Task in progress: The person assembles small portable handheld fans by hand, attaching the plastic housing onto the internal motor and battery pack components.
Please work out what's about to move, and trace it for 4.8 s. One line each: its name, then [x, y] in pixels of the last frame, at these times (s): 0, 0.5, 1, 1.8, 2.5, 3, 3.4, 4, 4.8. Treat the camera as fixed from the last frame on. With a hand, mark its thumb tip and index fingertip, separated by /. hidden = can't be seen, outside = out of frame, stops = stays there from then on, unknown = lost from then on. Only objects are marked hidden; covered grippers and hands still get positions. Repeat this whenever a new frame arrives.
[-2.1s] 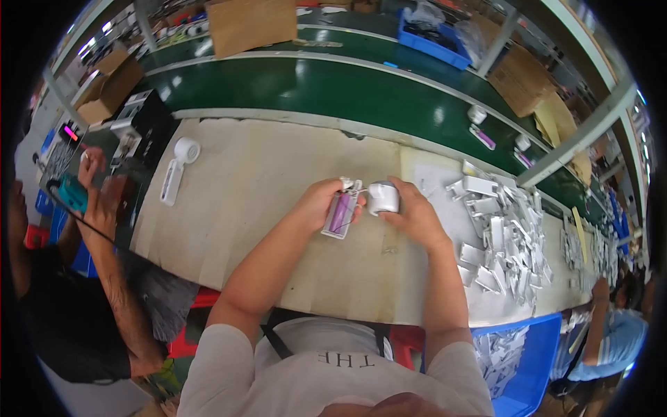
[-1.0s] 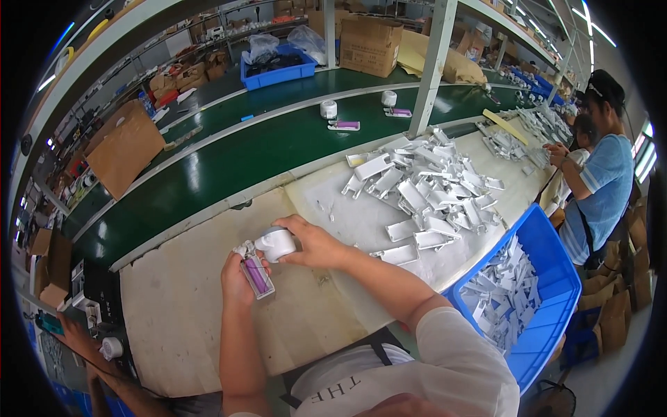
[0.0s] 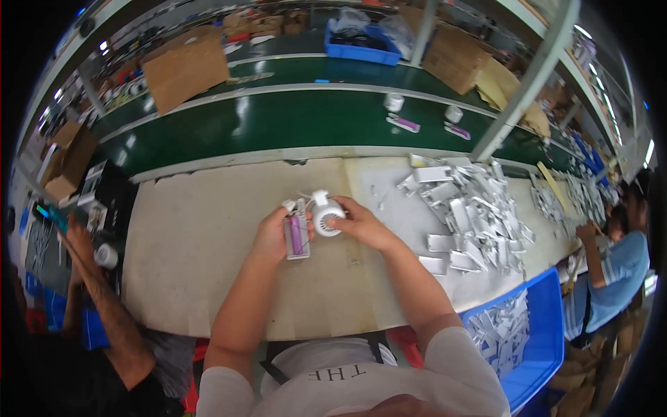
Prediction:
white handheld fan with purple battery: [313, 224] [307, 222] [311, 214] [439, 163] [551, 232] [555, 252] [545, 245] [544, 245] hidden
left hand: [285, 204]/[302, 205] [279, 198]/[298, 204] [281, 196]/[300, 199] [320, 231]/[328, 227] [317, 231]/[324, 227] [311, 232]/[317, 227] [308, 232]/[314, 225] [304, 231]/[310, 225] [311, 233]/[317, 226]
right hand: [328, 222]/[331, 200] [324, 220]/[324, 199] [332, 206]/[323, 197] [477, 183]/[446, 149] [559, 249]/[554, 234] [561, 256]/[557, 254] [553, 249]/[544, 250] [553, 248]/[542, 252] [569, 147]/[578, 137]

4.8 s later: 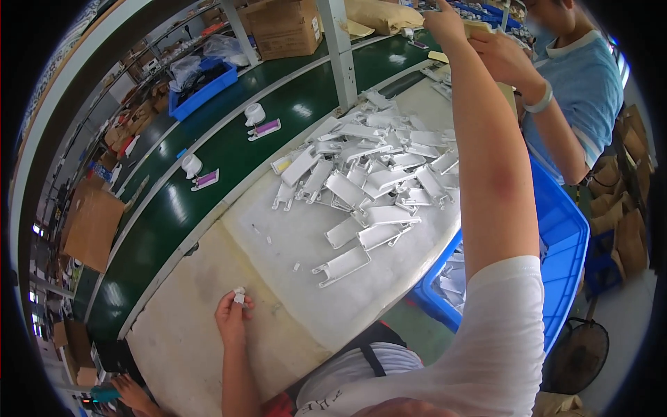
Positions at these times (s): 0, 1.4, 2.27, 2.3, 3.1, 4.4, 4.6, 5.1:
white handheld fan with purple battery: [199, 173] [166, 210] [198, 321] [196, 323] [176, 351] [172, 339] [165, 343] [156, 334]
white plastic handle cover: hidden [282, 175] [282, 175] [282, 175] [282, 175] [285, 164] [285, 163] [262, 278]
left hand: [237, 299]/[239, 290] [232, 284]/[241, 276] [195, 309]/[206, 300] [196, 308]/[208, 298] [221, 311]/[227, 304] [211, 304]/[224, 297] [204, 300]/[218, 290] [190, 301]/[193, 287]
right hand: [424, 17]/outside [186, 210]/[197, 187] [231, 342]/[203, 319] [234, 339]/[205, 316] [241, 275]/[211, 272] [302, 164]/[286, 162] [303, 159]/[284, 157] [271, 261]/[255, 267]

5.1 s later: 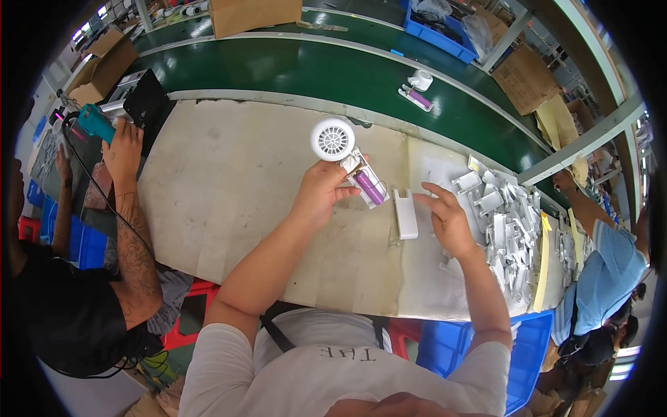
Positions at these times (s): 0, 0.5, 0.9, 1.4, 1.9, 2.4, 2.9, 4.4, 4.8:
white handheld fan with purple battery: [350, 162] [349, 164] [340, 158] [348, 165] [332, 169] [335, 159] [340, 172] [120, 174] [120, 174]
white handheld fan with purple battery: [418, 91] [418, 91] [418, 91] [418, 91] [418, 91] [418, 91] [418, 91] [350, 104] [346, 173]
white plastic handle cover: [405, 215] [385, 192] [372, 192] [379, 196] [369, 202] [378, 188] [367, 191] [177, 165] [177, 165]
left hand: [346, 161]/[355, 154] [347, 170]/[352, 154] [338, 166]/[348, 147] [342, 175]/[356, 153] [340, 182]/[351, 158] [341, 170]/[348, 147] [349, 180]/[344, 157] [297, 144]/[310, 145] [327, 156]/[347, 157]
right hand: [427, 214]/[413, 203] [392, 208]/[404, 170] [376, 209]/[380, 170] [378, 215]/[384, 178] [379, 219]/[383, 181] [383, 205]/[388, 171] [371, 203]/[383, 168] [364, 114]/[365, 108] [361, 211]/[370, 178]

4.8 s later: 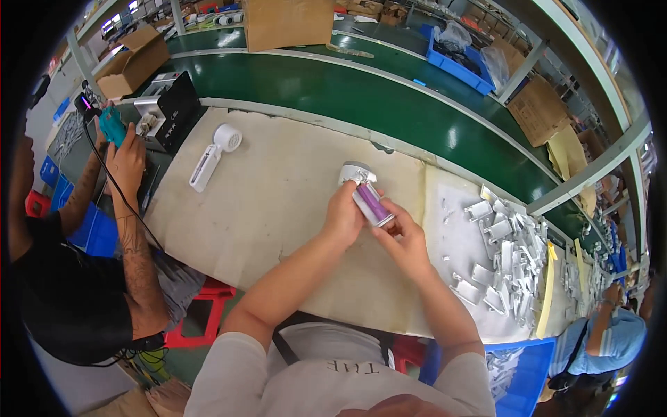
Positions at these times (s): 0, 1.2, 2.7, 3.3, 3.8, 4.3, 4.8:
white handheld fan with purple battery: [366, 195] [393, 227] [398, 207] [366, 182] [370, 188] [384, 197] [379, 191]
white plastic handle cover: [467, 290] hidden [469, 257] [379, 210] [381, 206] [372, 217] [368, 206]
left hand: [350, 177]/[368, 180] [383, 233]/[380, 227] [381, 208]/[391, 198] [356, 188]/[361, 172] [354, 193]/[348, 168] [351, 199]/[349, 174] [340, 186]/[348, 167]
right hand: [378, 231]/[389, 201] [420, 231]/[428, 203] [447, 273]/[461, 244] [379, 225]/[391, 184] [391, 214]/[406, 189] [376, 231]/[393, 230] [378, 217]/[384, 217]

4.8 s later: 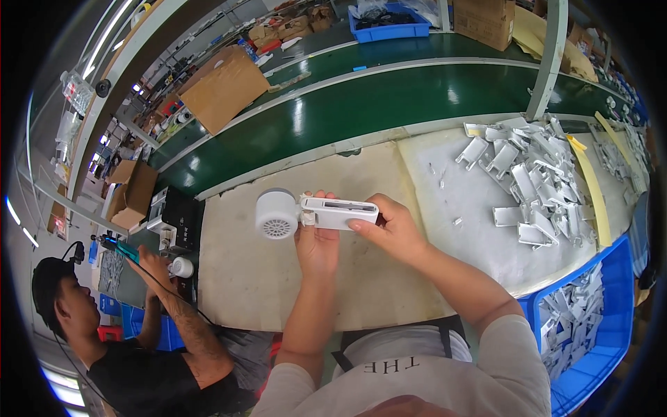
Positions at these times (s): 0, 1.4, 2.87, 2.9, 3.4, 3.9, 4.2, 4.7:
white handheld fan with purple battery: [307, 214] [316, 210] [178, 271] stops
white handheld fan with purple battery: hidden [521, 89] [521, 89] [521, 89] [521, 95] [465, 81] [378, 159] [325, 236]
white plastic handle cover: [341, 218] [347, 214] [221, 237] [221, 237] [221, 237] hidden hidden hidden
left hand: [306, 216]/[307, 195] [317, 208]/[315, 193] [398, 216]/[398, 201] [415, 218]/[417, 204] [421, 226]/[426, 214] [417, 211]/[419, 201] [361, 177]/[391, 177] [339, 203]/[358, 199]
right hand: [353, 223]/[364, 218] [363, 203]/[370, 213] [423, 133]/[421, 121] [434, 122]/[431, 109] [514, 110]/[521, 112] [467, 79]/[469, 67] [401, 167]/[391, 149] [398, 236]/[392, 194]

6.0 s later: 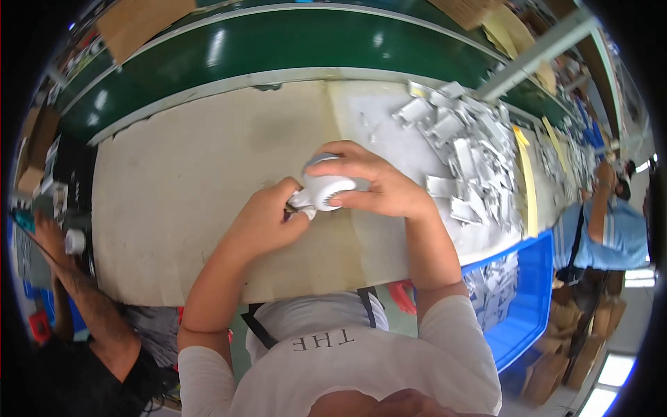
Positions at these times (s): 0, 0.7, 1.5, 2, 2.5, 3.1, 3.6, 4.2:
white handheld fan with purple battery: [316, 191] [282, 175] [238, 153] [213, 159] [189, 158] [209, 137] [130, 155] [134, 178]
white plastic handle cover: hidden hidden [346, 183] [245, 168] [245, 156] [230, 163] [177, 181] [133, 200]
left hand: [304, 215]/[300, 200] [295, 164]/[312, 160] [259, 148]/[272, 133] [252, 156]/[258, 139] [221, 151]/[222, 130] [224, 140]/[223, 131] [133, 167]/[120, 157] [239, 170]/[229, 154]
right hand: [337, 203]/[315, 173] [465, 207]/[462, 193] [356, 196]/[349, 158] [281, 174]/[258, 136] [275, 169]/[276, 155] [273, 172]/[276, 172] [268, 182]/[268, 178] [266, 144]/[265, 142]

